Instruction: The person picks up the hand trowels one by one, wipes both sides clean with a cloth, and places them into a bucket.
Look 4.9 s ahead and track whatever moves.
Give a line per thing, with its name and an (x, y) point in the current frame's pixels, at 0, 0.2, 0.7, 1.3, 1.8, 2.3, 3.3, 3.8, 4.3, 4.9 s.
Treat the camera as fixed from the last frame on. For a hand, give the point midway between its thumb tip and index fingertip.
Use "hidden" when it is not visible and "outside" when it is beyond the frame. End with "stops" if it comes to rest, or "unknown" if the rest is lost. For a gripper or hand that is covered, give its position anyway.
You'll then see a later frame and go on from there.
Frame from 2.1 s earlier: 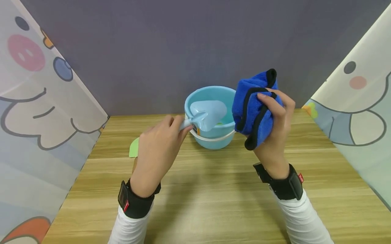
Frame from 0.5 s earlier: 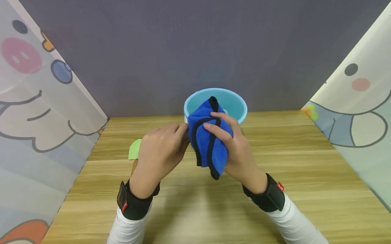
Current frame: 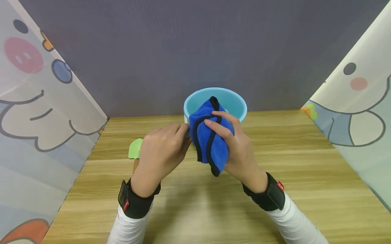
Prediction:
blue cloth with black trim: (210, 134) (209, 134) (211, 133) (214, 132) (217, 131) (218, 129) (224, 125) (229, 121) (235, 116) (240, 112)
light blue plastic trowel: hidden hidden hidden (189, 132) (192, 131) (193, 130) (198, 126) (201, 125) (202, 123) (202, 121)
right hand: (204, 136) (204, 135) (205, 134) (209, 133) (213, 131) (215, 130) (220, 128) (226, 122) (233, 115) (238, 110)

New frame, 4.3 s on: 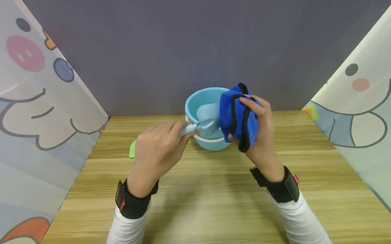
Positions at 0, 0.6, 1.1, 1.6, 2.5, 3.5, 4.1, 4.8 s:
blue cloth with black trim: (238, 117) (243, 112) (244, 111) (244, 111) (221, 131) (220, 133) (221, 133) (223, 131)
light blue plastic trowel: (205, 123) (205, 121) (203, 120) (201, 119) (194, 127) (195, 131) stops
right hand: (236, 115) (241, 110) (242, 107) (243, 109) (217, 133) (217, 135) (217, 134) (220, 131)

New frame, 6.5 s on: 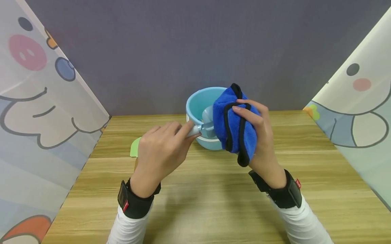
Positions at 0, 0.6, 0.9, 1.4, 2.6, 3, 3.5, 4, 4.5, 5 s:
blue cloth with black trim: (235, 123) (238, 121) (238, 121) (240, 118) (252, 109) (258, 109) (236, 130) (217, 138) (218, 137) (220, 136)
light blue plastic trowel: (206, 125) (207, 124) (207, 124) (207, 123) (206, 120) (207, 119) (203, 121) (189, 129) stops
right hand: (232, 123) (234, 122) (234, 122) (237, 119) (253, 107) (261, 105) (234, 132) (214, 140) (217, 140) (219, 138)

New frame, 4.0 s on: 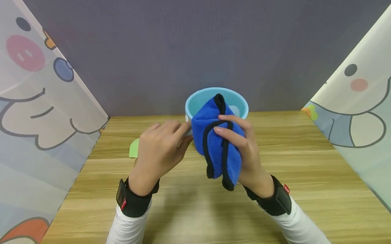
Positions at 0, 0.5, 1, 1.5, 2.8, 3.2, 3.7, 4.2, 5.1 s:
blue cloth with black trim: (218, 139) (219, 138) (221, 137) (225, 134) (241, 125) (246, 121) (251, 114) (251, 113) (260, 111)
light blue plastic trowel: (189, 129) (191, 131) (192, 131) (196, 130) (207, 125) (206, 122) (203, 119) (199, 115) (214, 120)
left hand: (190, 130) (191, 129) (192, 129) (194, 130) (191, 128) (188, 127) (183, 126) (180, 125) (206, 114)
right hand: (214, 141) (218, 141) (220, 139) (223, 136) (239, 125) (246, 119) (253, 111) (253, 110) (263, 106)

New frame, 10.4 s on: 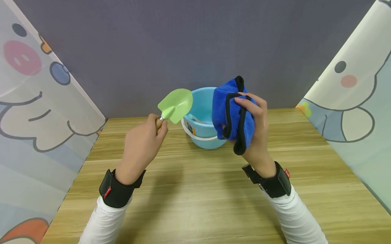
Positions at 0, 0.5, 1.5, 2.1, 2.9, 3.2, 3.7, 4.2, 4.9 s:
blue cloth with black trim: (233, 114) (224, 120) (214, 124) (213, 123) (216, 122) (216, 122) (218, 121) (217, 121) (221, 118)
green trowel with wooden handle: (170, 111) (195, 110) (192, 129) (191, 126) (192, 123) (192, 122) (193, 121) (192, 121) (194, 118)
left hand: (157, 124) (187, 122) (192, 134) (191, 133) (191, 131) stops
right hand: (232, 111) (223, 119) (210, 126) (210, 125) (213, 123) (214, 121) (215, 119) (215, 119) (219, 116)

